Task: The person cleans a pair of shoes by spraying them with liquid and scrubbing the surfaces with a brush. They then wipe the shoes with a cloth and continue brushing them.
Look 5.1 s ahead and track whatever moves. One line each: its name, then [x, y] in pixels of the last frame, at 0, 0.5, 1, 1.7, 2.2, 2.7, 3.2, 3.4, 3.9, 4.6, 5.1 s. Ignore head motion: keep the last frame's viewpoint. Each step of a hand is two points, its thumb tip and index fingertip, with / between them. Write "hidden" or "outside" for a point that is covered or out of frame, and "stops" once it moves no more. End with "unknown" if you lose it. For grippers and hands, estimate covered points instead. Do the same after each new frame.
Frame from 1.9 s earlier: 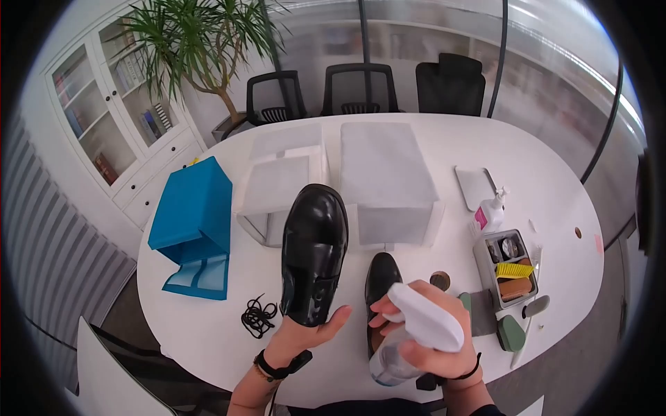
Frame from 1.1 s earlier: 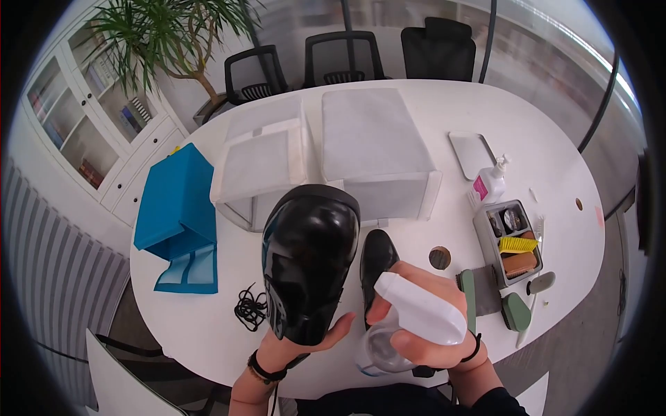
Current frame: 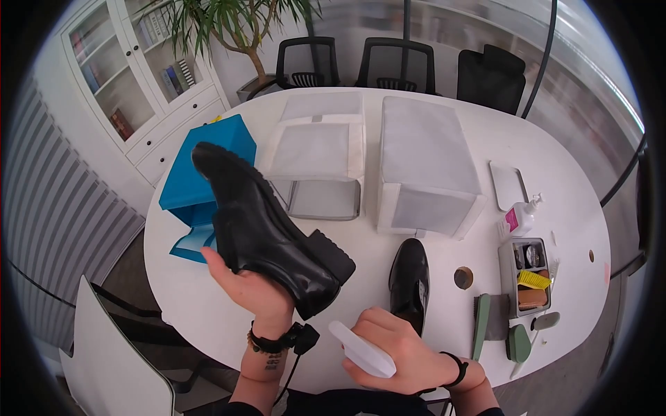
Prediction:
black leather shoe: [266, 234] [300, 256] hidden hidden hidden hidden hidden hidden hidden hidden hidden
clear spray bottle with white trigger: [364, 356] [367, 361] [392, 355] [459, 331] [507, 320] [503, 327] [485, 331] [485, 323] [488, 316] [479, 322] [479, 321]
left hand: [201, 250]/[236, 211] [228, 228]/[288, 219] unknown
right hand: [351, 366]/[344, 347] [336, 370]/[345, 336] [354, 369]/[369, 336] [466, 312]/[418, 282] [531, 284]/[465, 266] [544, 295]/[465, 310] [537, 298]/[460, 301] [558, 301]/[482, 289] [534, 299]/[461, 285] [520, 300]/[461, 289] [516, 295]/[457, 285]

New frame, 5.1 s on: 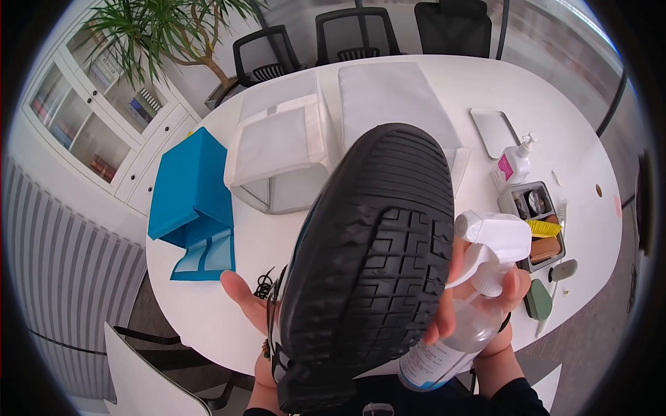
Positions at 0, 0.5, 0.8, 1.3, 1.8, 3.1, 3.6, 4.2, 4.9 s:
clear spray bottle with white trigger: [470, 305] [471, 304] [471, 304] [471, 304] [471, 304] [473, 311] [467, 319] stops
right hand: [511, 271]/[440, 263] [522, 288]/[437, 248] [516, 276]/[437, 267] [500, 273]/[449, 266] [502, 273]/[450, 267] [518, 300]/[429, 277] [494, 320]/[421, 295] [498, 317]/[427, 292] [496, 314]/[426, 290]

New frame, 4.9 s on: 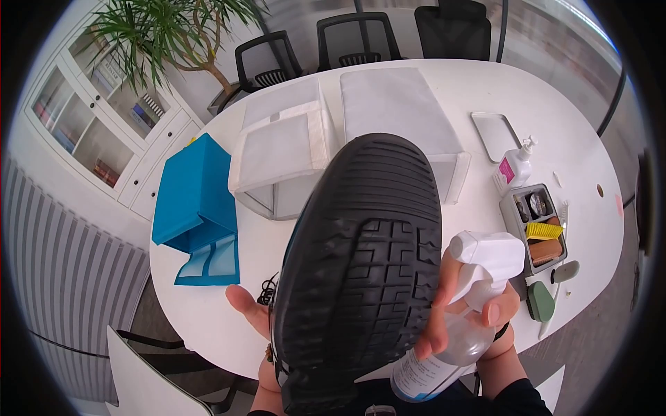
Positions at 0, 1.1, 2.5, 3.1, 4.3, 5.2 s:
black leather shoe: hidden hidden [319, 264] [336, 272] [353, 299] [353, 298]
clear spray bottle with white trigger: [463, 319] [463, 319] [376, 342] [504, 214] [483, 192] [483, 192]
right hand: [496, 316]/[428, 294] [500, 314]/[429, 293] [351, 363]/[342, 328] [497, 211]/[512, 170] [522, 239]/[532, 257] [519, 236]/[526, 215]

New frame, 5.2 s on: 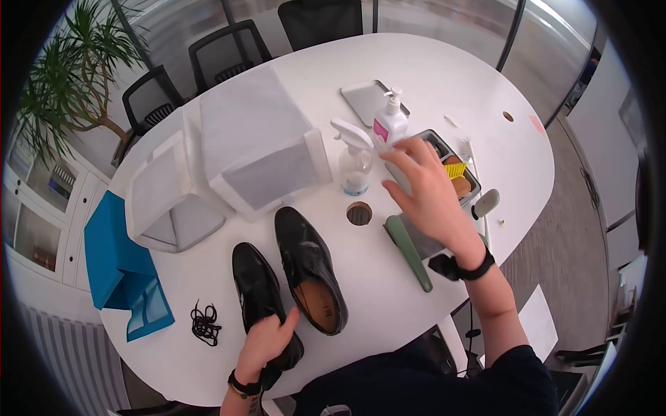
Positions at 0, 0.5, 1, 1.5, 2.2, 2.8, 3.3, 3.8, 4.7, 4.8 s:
black leather shoe: [262, 302] [259, 302] [257, 304] [255, 305] [259, 298] [242, 292] [238, 300] [237, 303] [235, 307] [230, 311]
black leather shoe: [310, 270] [310, 270] [310, 270] [310, 274] [333, 267] stops
long-handled green brush: [408, 252] [404, 245] [323, 255] [309, 256] [259, 261] [251, 310] [240, 292] [235, 299] [216, 277] [218, 284]
left hand: [296, 311]/[281, 328] [299, 308]/[280, 338] [286, 307]/[276, 338] [287, 306]/[273, 338] [298, 337]/[299, 311] [303, 325]/[271, 299] [298, 324]/[262, 305] [300, 330]/[261, 306] [274, 357]/[259, 314] [235, 354]/[251, 308]
right hand: [393, 190]/[392, 166] [425, 273]/[420, 251] [340, 282]/[343, 269] [331, 275]/[333, 261] [295, 268]/[257, 240] [286, 312]/[245, 308] [276, 301]/[236, 289] [280, 311]/[233, 306] [258, 305]/[213, 294] [251, 295]/[205, 277]

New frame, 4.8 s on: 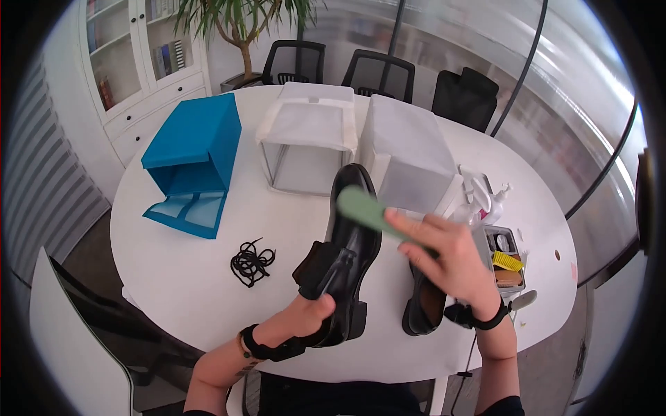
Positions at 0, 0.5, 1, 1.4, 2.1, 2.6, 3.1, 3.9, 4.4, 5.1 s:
black leather shoe: [341, 257] [328, 248] [321, 252] [315, 243] [324, 246] [327, 250] [328, 257] [317, 254] [340, 255] [356, 257]
long-handled green brush: [383, 220] [346, 273] [358, 239] [346, 246] [344, 304] [365, 281] [345, 313] [346, 330] [374, 286] [390, 283]
left hand: [326, 296]/[350, 268] [265, 247]/[320, 234] [255, 243]/[309, 228] [254, 239]/[310, 226] [257, 230]/[320, 230] [261, 229]/[320, 231] [265, 231]/[328, 234] [253, 231]/[316, 225] [264, 265]/[327, 248] [333, 317]/[350, 274]
right hand: [410, 243]/[399, 203] [383, 295]/[352, 269] [391, 265]/[363, 234] [389, 271]/[349, 244] [386, 313]/[344, 305] [398, 303]/[374, 279] [379, 320]/[352, 301] [382, 339]/[350, 329] [409, 298]/[390, 277] [420, 305]/[402, 278]

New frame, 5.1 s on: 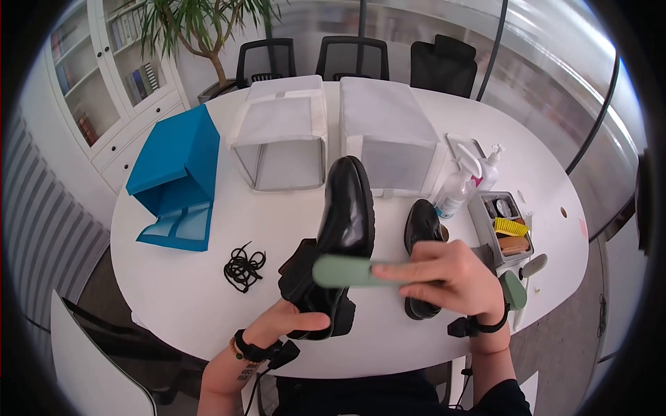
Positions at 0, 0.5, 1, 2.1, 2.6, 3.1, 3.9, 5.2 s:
black leather shoe: [335, 248] [345, 246] [336, 245] [328, 235] [322, 231] [329, 260] [333, 252] [371, 272]
long-handled green brush: [369, 272] [407, 200] [364, 257] [376, 221] [374, 223] [375, 219] [380, 229] [436, 284]
left hand: [317, 315]/[335, 267] [355, 315]/[354, 298] [355, 298]/[356, 268] [366, 308]/[354, 255] [356, 295]/[343, 251] [278, 239]/[326, 235] [270, 244]/[324, 237] [301, 254]/[342, 258]
right hand: [409, 291]/[379, 266] [422, 251]/[405, 213] [409, 277]/[376, 252] [404, 253]/[390, 204] [401, 254]/[383, 207] [401, 250]/[385, 205] [406, 259]/[394, 211] [415, 298]/[408, 229]

